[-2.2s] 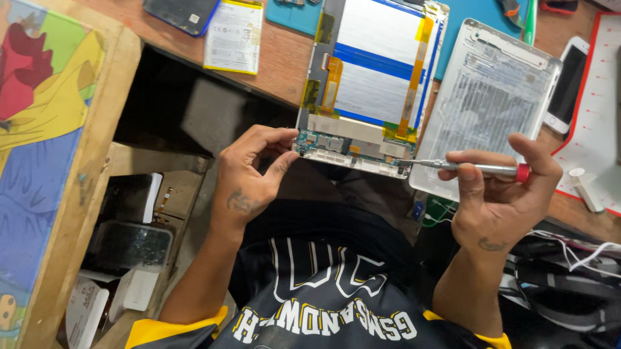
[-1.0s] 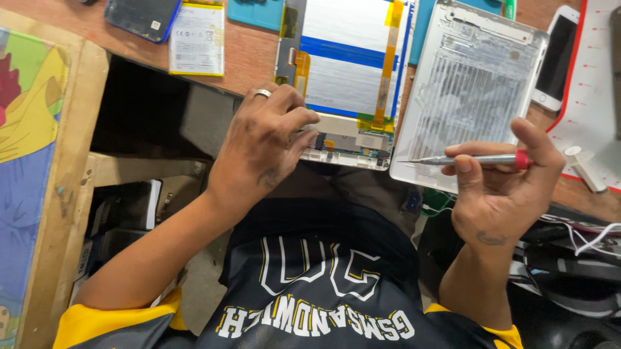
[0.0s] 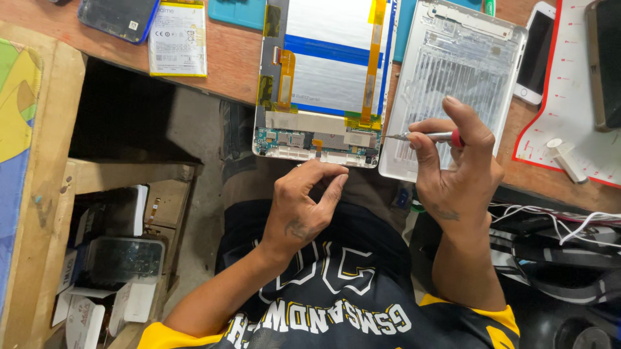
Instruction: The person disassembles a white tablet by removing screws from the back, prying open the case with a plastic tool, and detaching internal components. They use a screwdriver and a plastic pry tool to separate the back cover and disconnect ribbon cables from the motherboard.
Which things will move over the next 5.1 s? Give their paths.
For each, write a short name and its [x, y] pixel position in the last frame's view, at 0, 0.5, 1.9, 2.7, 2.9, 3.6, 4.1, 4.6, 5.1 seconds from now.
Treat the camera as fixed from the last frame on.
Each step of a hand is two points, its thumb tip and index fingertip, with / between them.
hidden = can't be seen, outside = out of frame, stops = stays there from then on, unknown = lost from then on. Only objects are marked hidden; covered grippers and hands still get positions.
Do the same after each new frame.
silver precision screwdriver with red cap: [429, 138] [417, 130] [422, 123] [418, 130] stops
left hand: [344, 179]/[343, 173] [342, 176]/[341, 168] [356, 176]/[354, 165] [369, 137]/[365, 130] [370, 133]/[366, 128] [373, 125]/[369, 116] [363, 113]/[368, 102] [356, 107]/[356, 88] [331, 49]/[329, 56]
right hand: [412, 134]/[452, 110] [388, 131]/[435, 93] [423, 121]/[447, 95] [414, 130]/[434, 112] [413, 130]/[431, 111] [412, 130]/[433, 112] [406, 135]/[432, 117] stops

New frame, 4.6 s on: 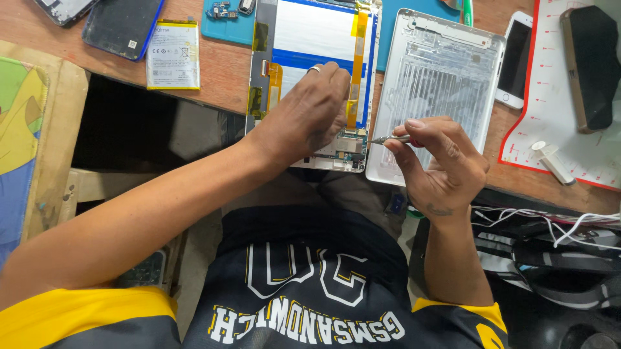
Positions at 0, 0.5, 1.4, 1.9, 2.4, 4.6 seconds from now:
silver precision screwdriver with red cap: [396, 140] [396, 139] [396, 139] [396, 135] [400, 131] [432, 129]
left hand: [340, 117]/[338, 99] [314, 64]/[312, 70] [325, 130]/[337, 116] [338, 149]/[345, 138] [340, 149]/[348, 137] unknown
right hand: [388, 143]/[410, 123] [387, 143]/[410, 122] [385, 139]/[408, 119] [395, 137]/[419, 111] [396, 141]/[425, 111] [428, 133]/[474, 110]

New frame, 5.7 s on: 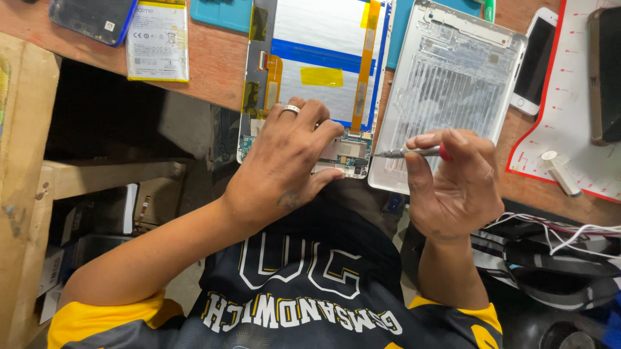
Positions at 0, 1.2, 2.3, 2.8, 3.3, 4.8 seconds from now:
silver precision screwdriver with red cap: [415, 152] [395, 158] [401, 164] [412, 151] [433, 147] [477, 140]
left hand: [337, 175]/[338, 130] [329, 175]/[342, 123] [334, 179]/[343, 128] [333, 177]/[343, 126] [350, 169]/[351, 129] outside
right hand: [409, 154]/[451, 132] [390, 157]/[411, 138] [397, 163]/[424, 148] [408, 161]/[442, 132] [423, 150]/[482, 122] [468, 145]/[537, 121]

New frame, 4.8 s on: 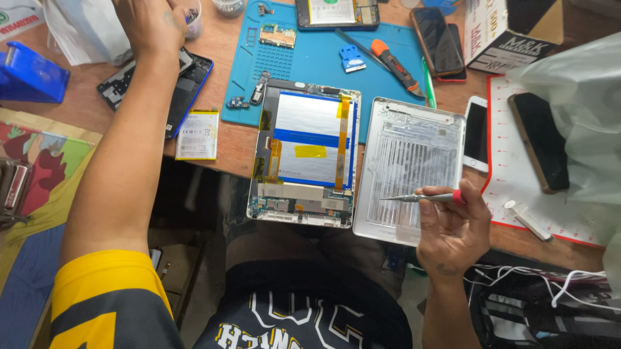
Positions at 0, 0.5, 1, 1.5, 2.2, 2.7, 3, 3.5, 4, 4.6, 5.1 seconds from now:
silver precision screwdriver with red cap: [427, 198] [413, 196] [404, 206] [400, 210] [368, 215] [323, 217] [316, 217] [302, 221] [302, 224] [300, 227] [307, 217]
left hand: [179, 12]/[163, 7] [239, 22]/[234, 13] [318, 187]/[303, 190] [304, 224]/[298, 206] [300, 231]/[292, 197] [295, 234]/[281, 194] [293, 232]/[280, 194] [294, 232]/[279, 195] stops
right hand: [424, 202]/[462, 181] [412, 203]/[448, 178] [398, 209]/[426, 188] [396, 211]/[420, 195] [364, 221]/[398, 200] [322, 223]/[338, 203] [315, 223]/[328, 202] [303, 223]/[304, 213] [310, 227]/[309, 213] [300, 230]/[299, 220] [310, 226]/[316, 203]

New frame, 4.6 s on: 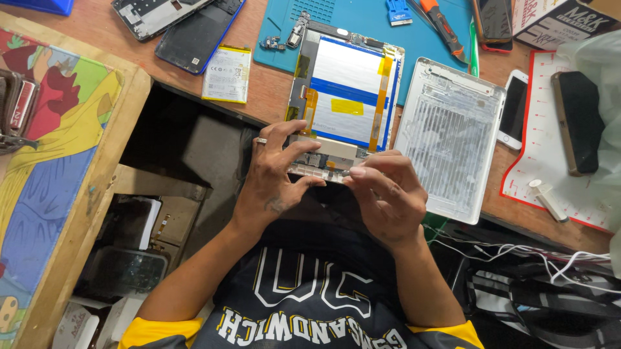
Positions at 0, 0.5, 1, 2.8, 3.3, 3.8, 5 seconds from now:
silver precision screwdriver with red cap: [347, 174] [353, 165] [369, 163] [421, 181] [397, 160] [332, 147] [294, 144]
left hand: [324, 185]/[317, 144] [326, 185]/[319, 148] [333, 184]/[333, 161] unknown
right hand: [344, 178]/[352, 165] [353, 176]/[368, 150] [368, 167]/[390, 145] [422, 185]/[460, 167] [393, 168]/[428, 149] [334, 152]/[354, 132] [295, 149]/[305, 125]

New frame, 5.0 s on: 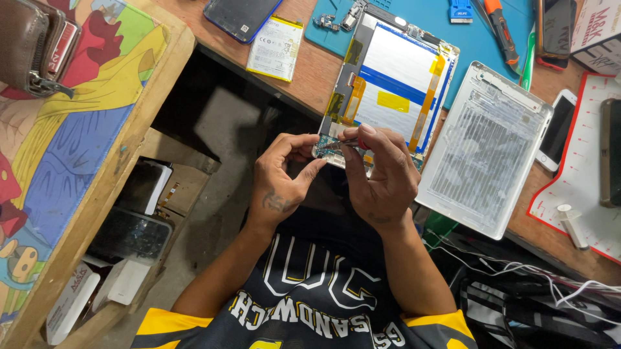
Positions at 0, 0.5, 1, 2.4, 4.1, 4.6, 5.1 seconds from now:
silver precision screwdriver with red cap: [346, 143] [335, 144] [331, 140] [359, 133] [502, 193] [481, 181] [465, 168]
right hand: [343, 148]/[365, 126] [326, 145]/[340, 119] [328, 146]/[333, 122] [351, 140]/[378, 110] [490, 196]/[549, 187] [473, 180]/[482, 170] [463, 175]/[473, 164]

